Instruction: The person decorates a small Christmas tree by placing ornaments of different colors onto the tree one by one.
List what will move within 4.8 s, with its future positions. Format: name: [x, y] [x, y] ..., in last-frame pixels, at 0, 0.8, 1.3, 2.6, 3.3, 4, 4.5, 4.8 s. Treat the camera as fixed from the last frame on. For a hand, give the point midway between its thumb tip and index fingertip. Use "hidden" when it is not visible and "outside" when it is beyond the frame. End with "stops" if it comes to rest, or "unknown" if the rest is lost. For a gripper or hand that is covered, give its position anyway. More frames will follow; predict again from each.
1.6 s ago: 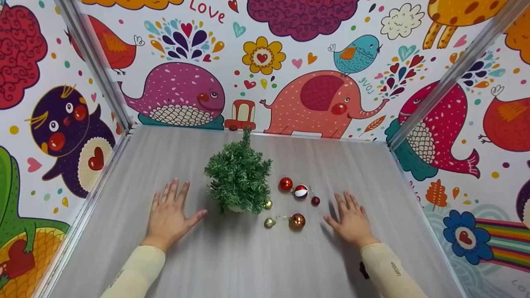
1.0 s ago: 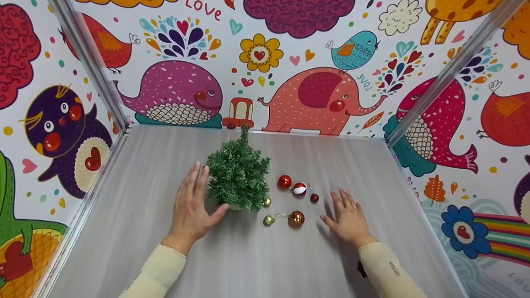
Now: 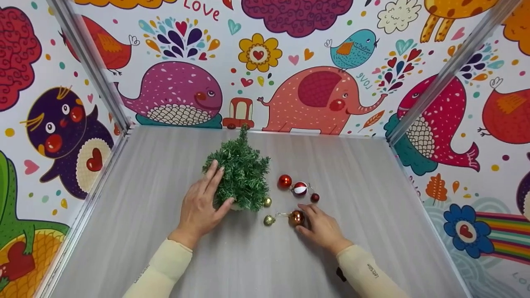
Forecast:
large copper ball ornament: [296, 219] [295, 216] [297, 212] [276, 206] [269, 208] [265, 220] [258, 227] [257, 227]
left hand: [227, 187] [227, 189] [227, 189] [228, 189] [240, 204] [246, 214] stops
right hand: [297, 220] [295, 219] [298, 216] [276, 210] [268, 213] [264, 224] [261, 229] [261, 225]

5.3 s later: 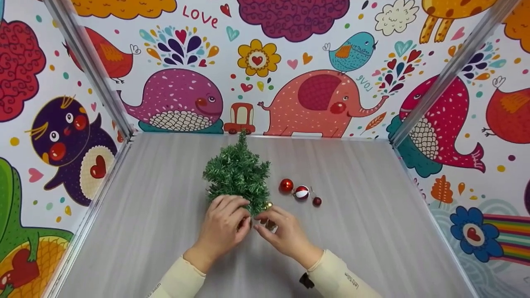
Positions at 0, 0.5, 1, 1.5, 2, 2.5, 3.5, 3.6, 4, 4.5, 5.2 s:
large copper ball ornament: [254, 231] [251, 231] [252, 228] [253, 231] [260, 228] [262, 222] [258, 225] [257, 225] [258, 227] [258, 221] [256, 226]
right hand: [255, 227] [255, 225] [257, 225] [255, 227] [263, 225] [263, 218] [261, 220] [261, 220] [262, 221] [262, 215] [260, 220]

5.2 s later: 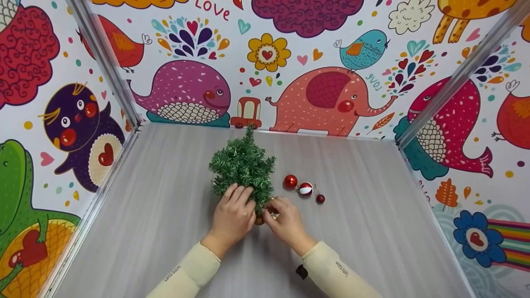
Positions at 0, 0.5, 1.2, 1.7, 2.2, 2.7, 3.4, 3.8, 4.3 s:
small gold ball ornament: hidden hidden [273, 219] [273, 219] [273, 220] [275, 218] [274, 218] [278, 216] [285, 210]
left hand: [251, 209] [253, 205] [255, 198] [256, 199] [256, 198] [255, 198] [255, 197] [254, 198] [247, 199]
right hand: [263, 213] [268, 213] [291, 218] [294, 220] [279, 227] [276, 221] [274, 222] [278, 220] [285, 215]

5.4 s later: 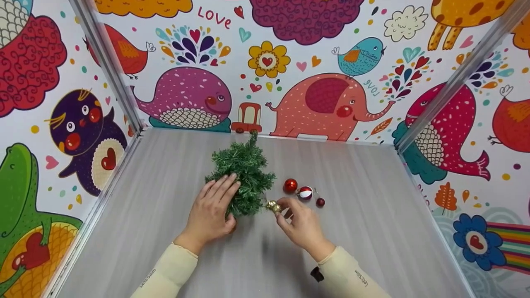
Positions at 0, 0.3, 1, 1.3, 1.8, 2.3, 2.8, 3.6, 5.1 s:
small gold ball ornament: [276, 208] [270, 209] [262, 210] [259, 211] [257, 210] [254, 209] [253, 206] [252, 209] [246, 209]
left hand: [234, 201] [234, 201] [250, 206] [249, 207] [249, 207] [244, 202] [241, 196] [242, 201] [243, 189]
right hand: [277, 213] [270, 213] [261, 214] [259, 214] [254, 213] [254, 204] [254, 198] [254, 203] [294, 211]

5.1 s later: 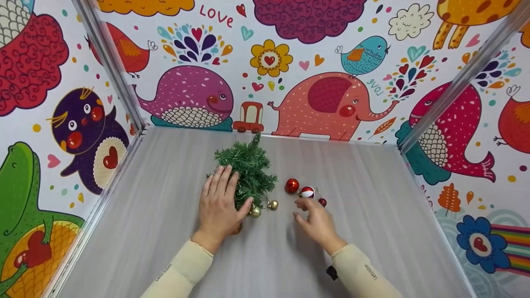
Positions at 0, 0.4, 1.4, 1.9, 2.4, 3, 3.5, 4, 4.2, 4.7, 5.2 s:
small dark red ball ornament: [322, 202] [322, 202] [322, 202] [323, 201] [323, 201] [322, 201] [323, 200] [319, 196] [312, 196] [287, 198] [277, 201]
left hand: [244, 189] [245, 189] [240, 190] [235, 189] [231, 188] [229, 188] [229, 188] [230, 188] [230, 189] [232, 190] [243, 196]
right hand: [295, 212] [322, 206] [322, 205] [322, 205] [322, 204] [322, 205] [322, 204] [318, 200] [310, 199] [287, 202] [276, 205]

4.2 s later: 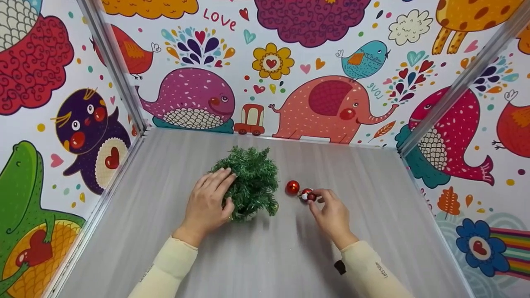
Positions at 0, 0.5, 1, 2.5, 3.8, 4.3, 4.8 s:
small dark red ball ornament: [312, 197] [288, 199] [279, 201] [270, 216] [260, 223] [270, 212] [269, 209]
left hand: [232, 189] [233, 191] [244, 197] [254, 212] [257, 214] [258, 205] [257, 202]
right hand: [311, 201] [287, 203] [277, 206] [271, 219] [263, 219] [270, 208] [270, 203]

